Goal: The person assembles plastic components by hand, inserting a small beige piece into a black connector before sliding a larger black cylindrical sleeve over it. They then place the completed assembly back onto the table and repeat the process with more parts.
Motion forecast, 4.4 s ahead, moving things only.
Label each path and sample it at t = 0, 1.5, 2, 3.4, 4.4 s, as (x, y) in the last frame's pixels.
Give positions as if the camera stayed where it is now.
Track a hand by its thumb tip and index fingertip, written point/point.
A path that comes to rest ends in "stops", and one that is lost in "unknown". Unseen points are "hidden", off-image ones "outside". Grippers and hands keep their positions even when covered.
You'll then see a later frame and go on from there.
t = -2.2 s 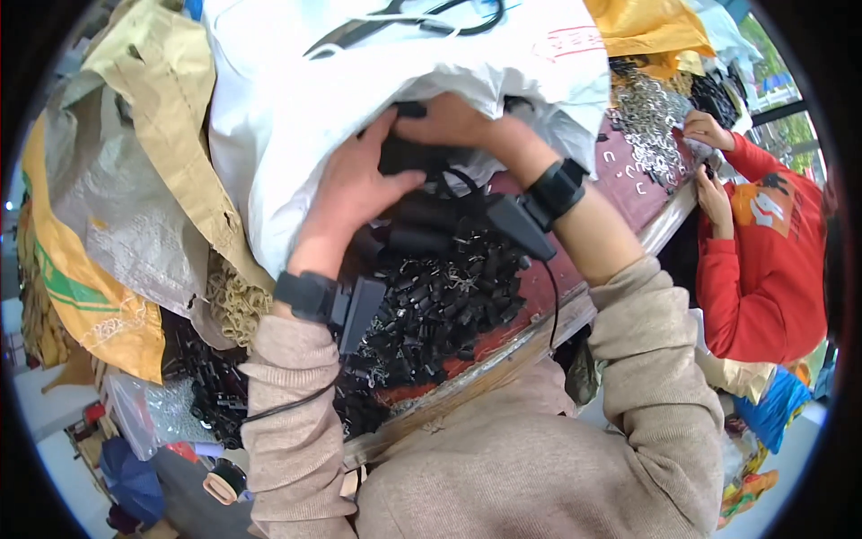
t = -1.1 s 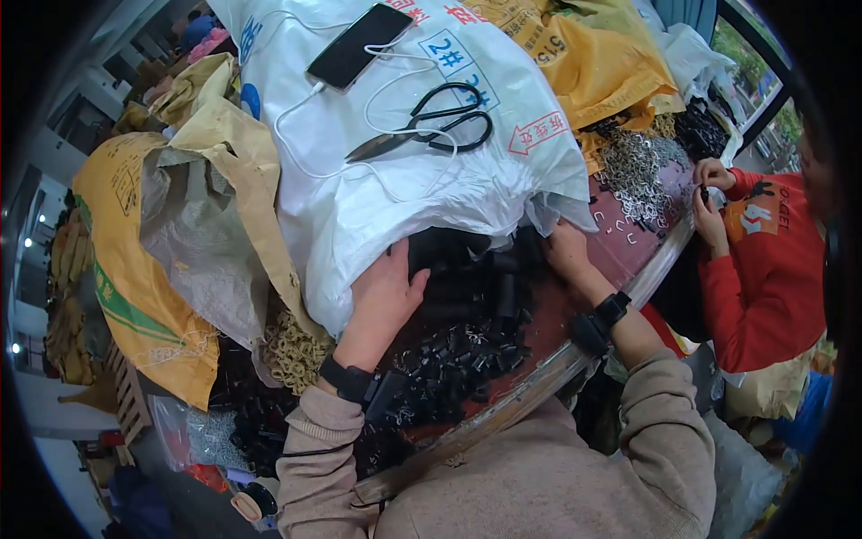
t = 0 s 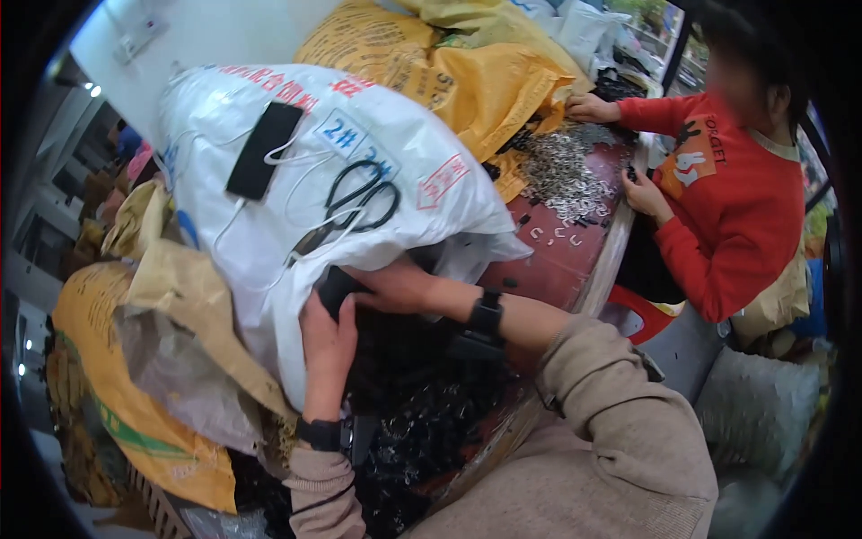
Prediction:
black plastic connector: hidden hidden hidden (358, 512) (386, 509)
bunch of black sleeves: (384, 317) (435, 334) stops
left hand: (349, 301)/(312, 273) (430, 344)/(391, 302) (390, 424)/(358, 385) (361, 524)/(348, 504) (396, 508)/(389, 495)
right hand: (351, 305)/(345, 274) (417, 303)/(400, 272) (447, 298)/(428, 268) (428, 457)/(419, 455) (420, 470)/(416, 466)

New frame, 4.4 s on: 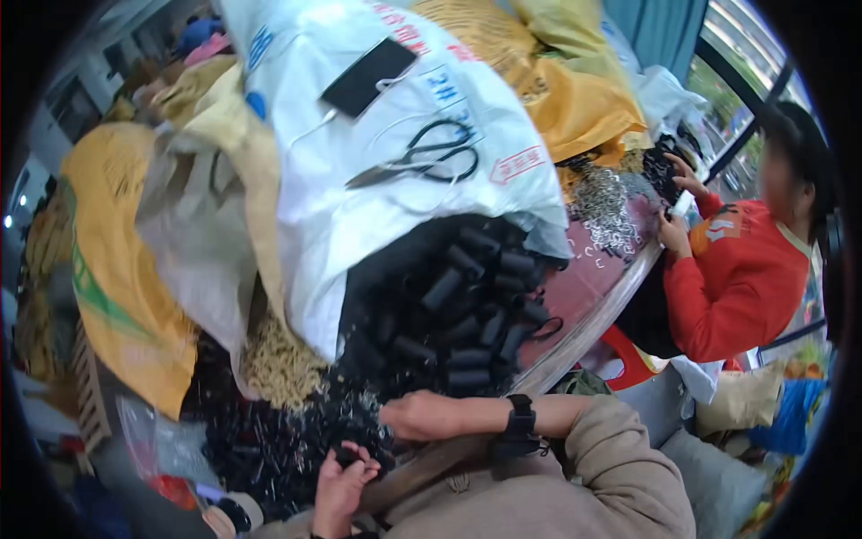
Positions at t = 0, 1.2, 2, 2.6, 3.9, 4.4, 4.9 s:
black plastic connector: (347, 458) (329, 450) (347, 444) (357, 440) (392, 433) hidden hidden
left hand: (359, 460)/(355, 445) (342, 443)/(346, 445) (335, 416)/(340, 418) (370, 434)/(370, 433) (388, 432)/(397, 421) (408, 429)/(421, 428) (389, 441)/(402, 444)
right hand: (398, 426)/(396, 420) (350, 448)/(340, 438) (356, 408)/(356, 397) (387, 444)/(390, 436) (413, 441)/(415, 432) (420, 428)/(424, 423) (413, 444)/(414, 436)

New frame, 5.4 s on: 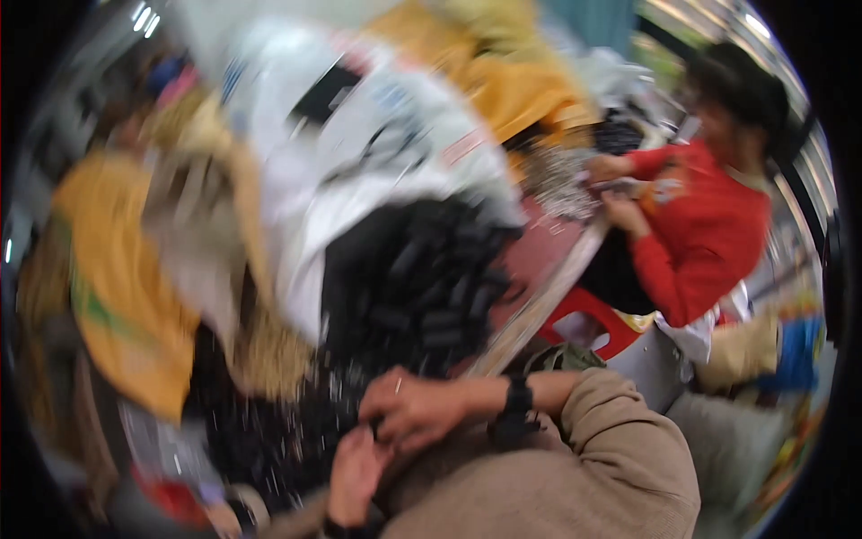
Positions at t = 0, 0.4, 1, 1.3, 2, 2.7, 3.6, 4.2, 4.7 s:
black plastic connector: hidden (364, 430) (339, 436) (336, 436) (334, 427) (334, 428) (331, 396) (336, 405) (348, 403)
small metal clip: hidden hidden hidden hidden hidden (343, 378) (350, 387) (353, 402) hidden
left hand: (364, 436)/(370, 425) (350, 433)/(363, 421) (329, 445)/(341, 432) (324, 447)/(337, 433) (326, 438)/(337, 425) (326, 438)/(336, 424) (326, 408)/(330, 392) (328, 421)/(337, 403) (341, 416)/(348, 399)
right hand: (404, 452)/(388, 440) (404, 402)/(388, 394) (368, 374)/(361, 371) (361, 383)/(354, 378) (349, 385)/(345, 379) (351, 379)/(342, 373) (354, 386)/(358, 386) (348, 395)/(356, 398) (357, 385)/(366, 388)

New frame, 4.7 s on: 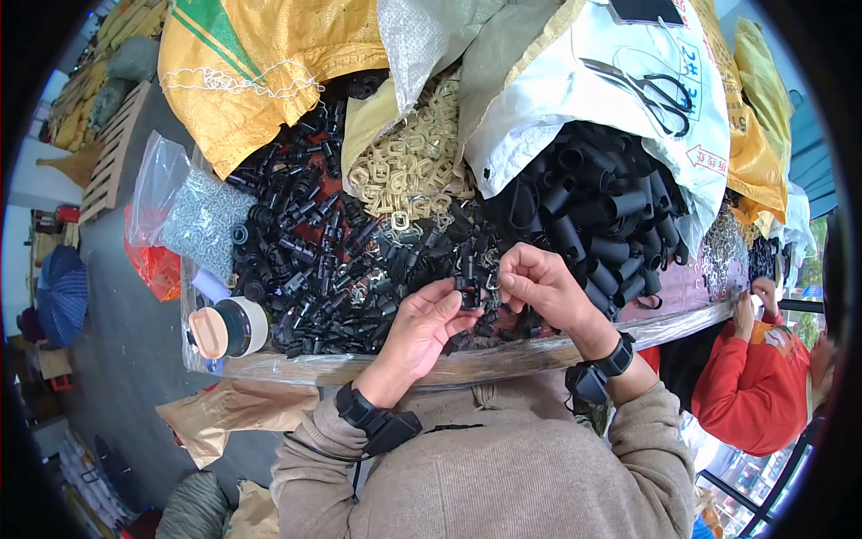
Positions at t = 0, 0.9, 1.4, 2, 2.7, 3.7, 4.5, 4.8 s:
black plastic connector: (469, 287) (460, 303) (464, 304) (469, 304) (444, 300) (523, 296) (509, 318) (532, 321)
small beige plastic piece: hidden hidden hidden (475, 319) (443, 311) (521, 308) (506, 320) (528, 320)
small black plastic button: hidden hidden hidden hidden hidden (549, 315) (522, 325) (540, 329)
left hand: (453, 296)/(468, 282) (452, 320)/(464, 308) unknown
right hand: (499, 278)/(504, 287) (472, 328)/(478, 314) (437, 207)/(437, 199) (485, 318)/(485, 312) (493, 323)/(496, 313) (553, 317)/(554, 313) (522, 334)/(526, 318) (539, 331)/(547, 312)

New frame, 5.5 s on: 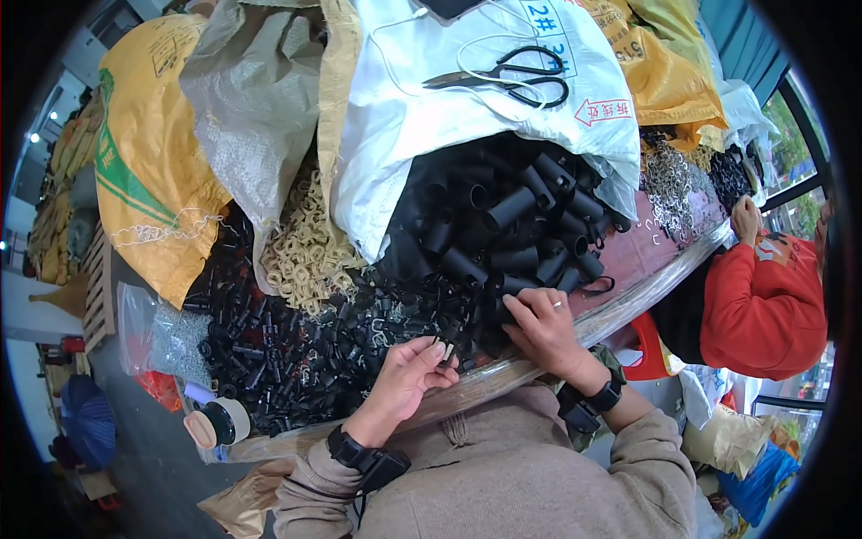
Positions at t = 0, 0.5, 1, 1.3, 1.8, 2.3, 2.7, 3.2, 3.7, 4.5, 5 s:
black plastic connector: (446, 346) (426, 357) (425, 344) (429, 338) (430, 350) (439, 365) (464, 351) (464, 354) hidden hidden hidden
small beige plastic piece: (447, 352) (427, 362) (428, 353) (428, 347) (430, 358) (443, 367) (467, 354) (464, 358) hidden hidden hidden
black cylindrical sleeve: hidden hidden (545, 225) (580, 219) (521, 323) (474, 376) (499, 356) (499, 359) (465, 377) (488, 336) (484, 358)
left hand: (437, 348)/(451, 350) (418, 362)/(428, 350) (417, 349)/(428, 337) (418, 344)/(428, 329) (418, 356)/(428, 335) (449, 378)/(455, 357) (474, 363)/(473, 343) (470, 359)/(476, 341) (443, 371)/(444, 343) (472, 349)/(468, 335) (451, 314)/(455, 298)
right hand: (511, 329)/(508, 303) (519, 314)/(502, 287) (559, 233)/(568, 183) (599, 202)/(568, 183) (522, 283)/(484, 276) (456, 362)/(443, 346) (486, 332)/(462, 321) (492, 321)/(472, 311) (465, 409)/(429, 365) (486, 345)/(469, 330) (496, 327)/(472, 330)

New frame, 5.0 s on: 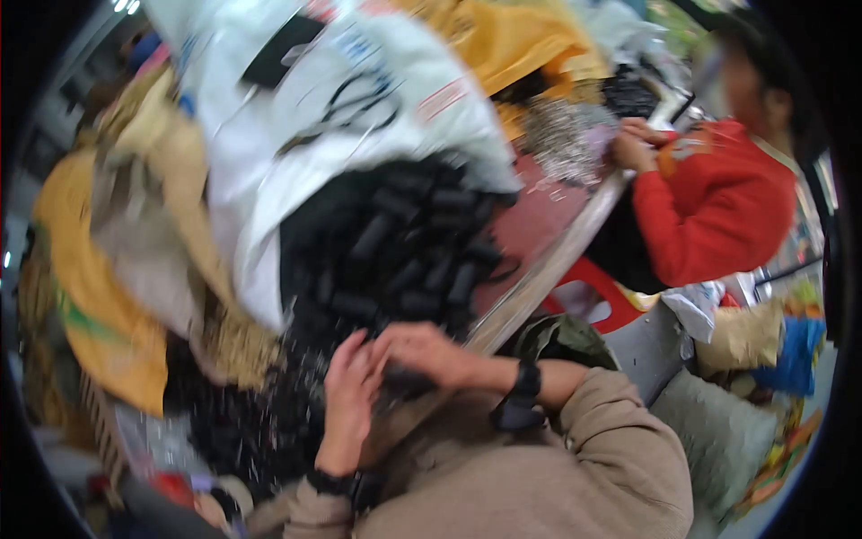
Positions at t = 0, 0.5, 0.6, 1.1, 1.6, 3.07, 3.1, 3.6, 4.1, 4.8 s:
black cylindrical sleeve: (401, 380) (408, 385) (402, 385) (420, 393) (427, 371) (437, 319) (434, 316) (441, 308) hidden hidden
left hand: (358, 352)/(365, 335) (400, 381)/(389, 351) (401, 381)/(387, 352) (424, 409)/(402, 364) (408, 406)/(382, 362) (430, 346)/(414, 336) (428, 341)/(413, 332) (421, 401)/(410, 389) (447, 364)/(437, 335) (423, 368)/(412, 343)
right hand: (389, 351)/(377, 360) (414, 359)/(385, 352) (410, 402)/(384, 351) (431, 413)/(402, 379) (424, 396)/(401, 367) (448, 321)/(442, 301) (446, 318)/(440, 297) (449, 327)/(462, 305) (426, 327)/(430, 316) (430, 346)/(433, 335)

